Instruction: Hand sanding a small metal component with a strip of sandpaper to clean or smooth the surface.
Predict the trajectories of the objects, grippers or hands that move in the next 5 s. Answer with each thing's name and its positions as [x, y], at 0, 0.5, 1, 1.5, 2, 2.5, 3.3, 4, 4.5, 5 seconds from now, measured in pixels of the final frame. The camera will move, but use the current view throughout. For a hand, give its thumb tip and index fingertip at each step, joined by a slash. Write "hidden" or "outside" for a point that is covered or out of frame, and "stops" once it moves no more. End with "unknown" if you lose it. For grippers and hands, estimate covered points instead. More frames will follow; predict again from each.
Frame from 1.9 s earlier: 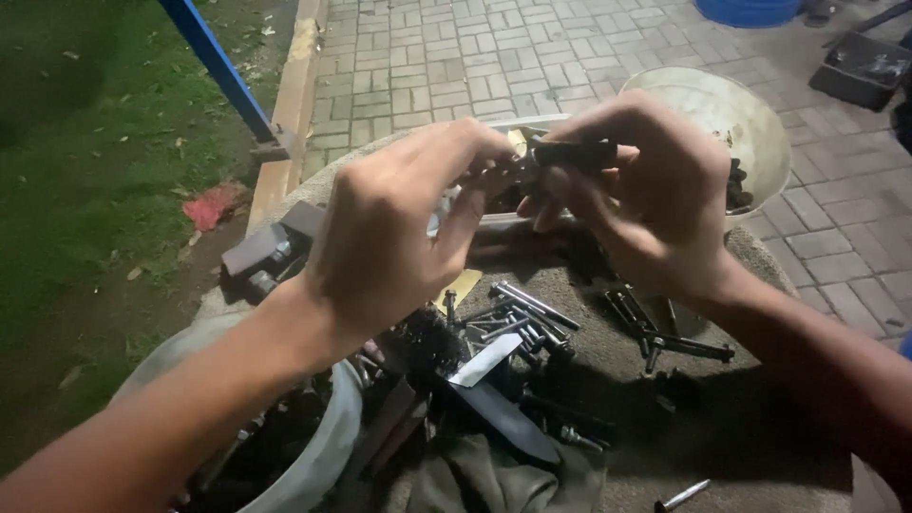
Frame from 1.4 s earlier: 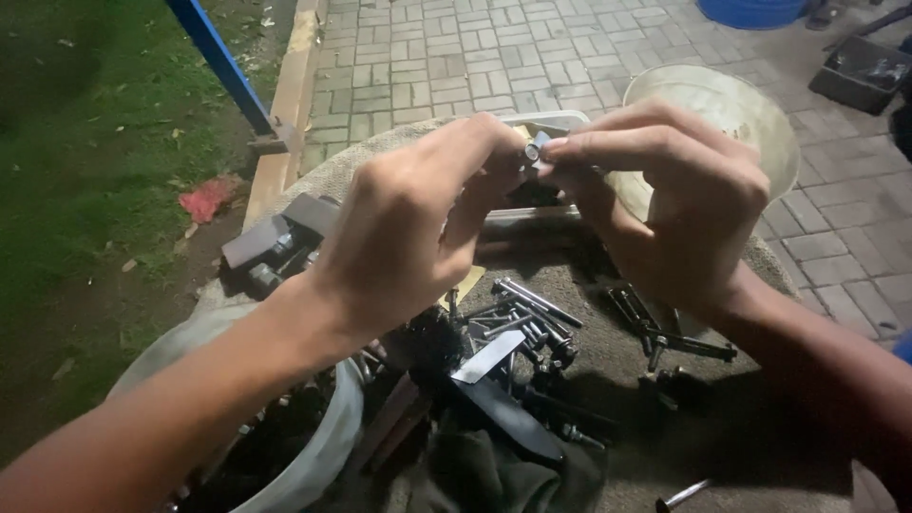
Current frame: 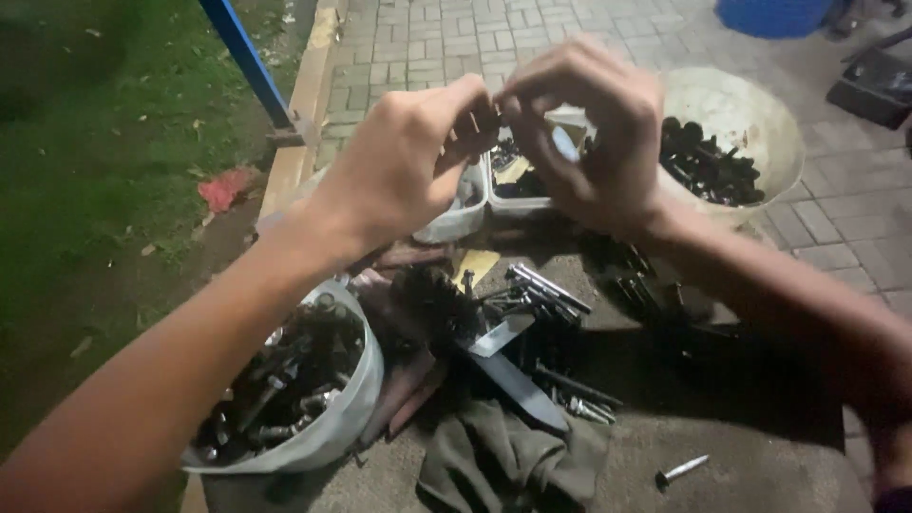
small metal bolt: [494, 108] [560, 193] [573, 220] [586, 247] [575, 240] [575, 233] [540, 283] [485, 276] [493, 297] [489, 296]
folded strip of sandpaper: [509, 111] [574, 201] [605, 263] [619, 247] [615, 234] [615, 215] [554, 161] [531, 240] [530, 260] [525, 264]
left hand: [461, 151]/[487, 124] [545, 194]/[555, 201] [530, 239]/[541, 261] [568, 239]/[574, 244] [553, 224]/[558, 230] [552, 220]/[556, 234] [533, 300]/[534, 287] [477, 319]/[491, 282] [472, 304]/[499, 288] [465, 303]/[496, 286]
right hand: [514, 102]/[505, 110] [563, 235]/[584, 229] [586, 280]/[609, 283] [579, 263]/[619, 266] [579, 243]/[609, 257] [578, 239]/[601, 230] [558, 196]/[568, 196] [539, 247]/[549, 241] [514, 302]/[509, 306] [518, 313]/[506, 316]

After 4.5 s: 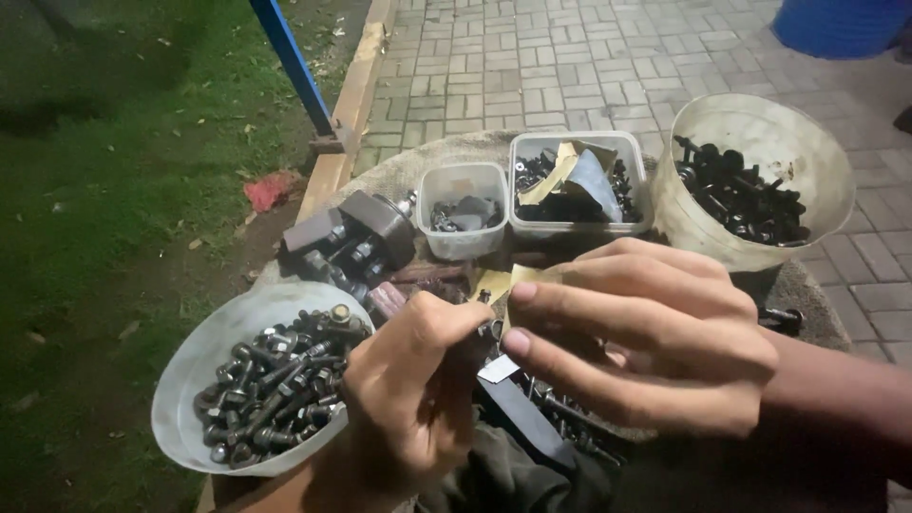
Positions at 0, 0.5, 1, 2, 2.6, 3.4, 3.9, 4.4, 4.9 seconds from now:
folded strip of sandpaper: [530, 295] [524, 299] [529, 296] [526, 296] [527, 294] [521, 313] [531, 299] [521, 314] [518, 313]
left hand: [467, 336]/[497, 320] [461, 332]/[495, 318] [471, 335]/[501, 321] [459, 391]/[501, 325] [463, 365]/[501, 323] [459, 366]/[503, 325] [459, 383]/[502, 330] [457, 364]/[503, 323] [452, 347]/[506, 320]
right hand: [511, 336]/[503, 342] [514, 348]/[499, 352] [531, 344]/[501, 345] [520, 342]/[500, 349] [517, 339]/[494, 346] [503, 351]/[486, 370] [511, 339]/[494, 353] [492, 360]/[486, 379] [508, 374]/[482, 377]

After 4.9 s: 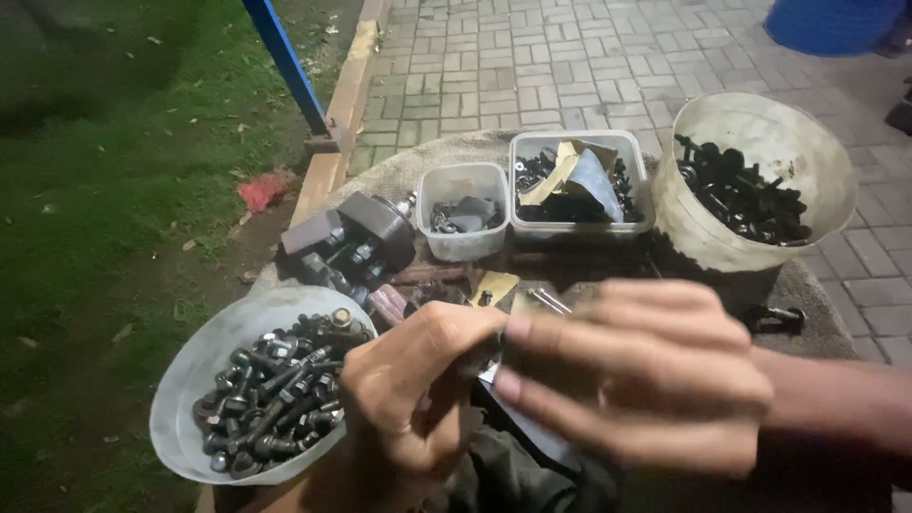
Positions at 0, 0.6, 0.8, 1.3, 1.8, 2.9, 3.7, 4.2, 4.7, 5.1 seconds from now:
folded strip of sandpaper: [527, 319] [526, 324] [534, 335] [533, 354] [531, 341] [521, 327] [544, 316] [540, 318] [538, 311] [527, 349]
left hand: [461, 355]/[515, 326] [473, 354]/[522, 329] [482, 356]/[510, 331] [474, 363]/[519, 336] [464, 343]/[514, 327] [455, 367]/[504, 325] [465, 347]/[512, 324] [468, 361]/[515, 329] [472, 342]/[517, 326] [480, 345]/[521, 326]
right hand: [519, 381]/[492, 384] [490, 378]/[497, 385] [511, 393]/[487, 398] [489, 382]/[495, 395] [488, 372]/[490, 387] [491, 370]/[515, 349] [511, 346]/[515, 353] [505, 329]/[501, 348] [505, 332]/[515, 343] [485, 370]/[488, 387]

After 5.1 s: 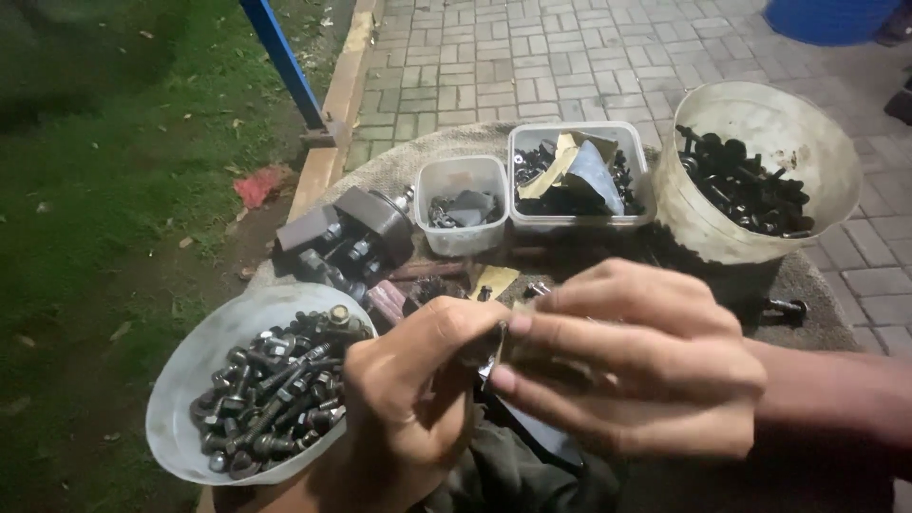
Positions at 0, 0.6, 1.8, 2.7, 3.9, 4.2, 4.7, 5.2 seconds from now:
small metal bolt: [494, 336] [495, 334] [495, 333] [492, 336] [506, 314] [513, 318] [501, 314] [513, 336]
folded strip of sandpaper: [527, 345] [540, 305] [532, 312] [525, 338] [540, 265] [548, 271] [535, 333] [539, 353]
left hand: [479, 340]/[521, 321] [468, 330]/[520, 322] [461, 349]/[511, 325] [475, 339]/[518, 331] [467, 337]/[509, 330] [450, 342]/[518, 315] [476, 316]/[511, 307] [463, 335]/[521, 327]
right hand: [485, 367]/[488, 384] [520, 314]/[515, 333] [489, 330]/[506, 344] [481, 345]/[479, 370] [537, 287]/[529, 294] [555, 297]/[550, 290] [537, 369]/[532, 369] [519, 374]/[559, 398]

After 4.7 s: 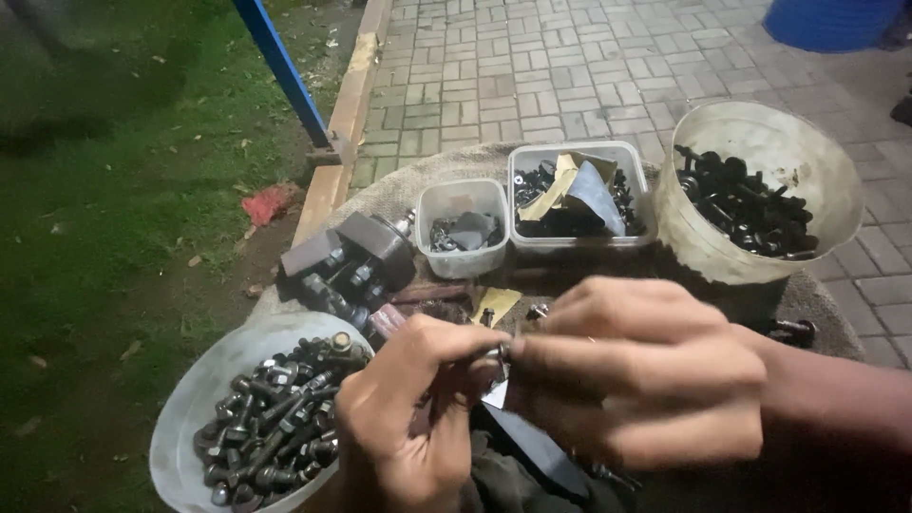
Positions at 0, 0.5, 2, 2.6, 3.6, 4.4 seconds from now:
small metal bolt: [493, 353] [506, 374] [517, 385] [507, 382] [511, 389] [507, 398]
folded strip of sandpaper: [524, 376] [528, 397] [547, 400] [531, 356] [546, 363] [535, 378]
left hand: [469, 356]/[504, 346] [457, 373]/[514, 365] [496, 384]/[514, 374] [475, 379]/[526, 377] [494, 387]/[512, 402] [494, 412]/[489, 436]
right hand: [525, 417]/[523, 411] [507, 422]/[550, 441] [522, 423]/[592, 452] [516, 418]/[545, 437] [518, 418]/[571, 439] [511, 424]/[577, 457]

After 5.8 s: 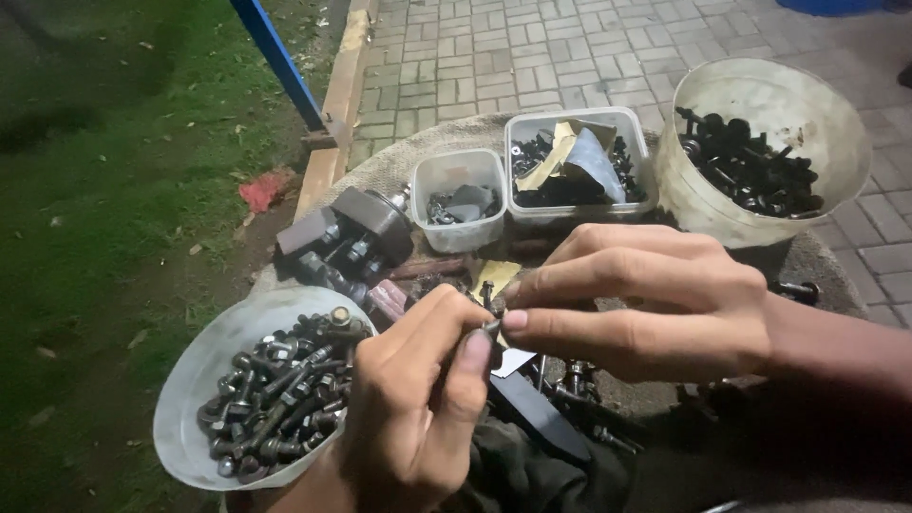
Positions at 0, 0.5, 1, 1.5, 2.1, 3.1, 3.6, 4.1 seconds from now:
small metal bolt: [492, 326] [481, 314] [470, 334] [483, 310] [492, 313] [499, 330] stops
folded strip of sandpaper: [524, 305] [516, 287] [520, 289] [527, 265] [538, 288] [547, 294] [549, 303] [553, 307]
left hand: [472, 340]/[496, 348] [490, 323]/[505, 299] [493, 330]/[494, 312] [467, 322]/[488, 292] [451, 341]/[495, 309] [466, 336]/[508, 322] [470, 330]/[510, 322] [484, 328]/[512, 323]
right hand: [506, 343]/[510, 326] [511, 320]/[510, 304] [511, 333]/[513, 310] [509, 294]/[511, 285] [535, 327]/[506, 317] [522, 323]/[508, 324] [508, 325]/[517, 340] [495, 327]/[513, 350]

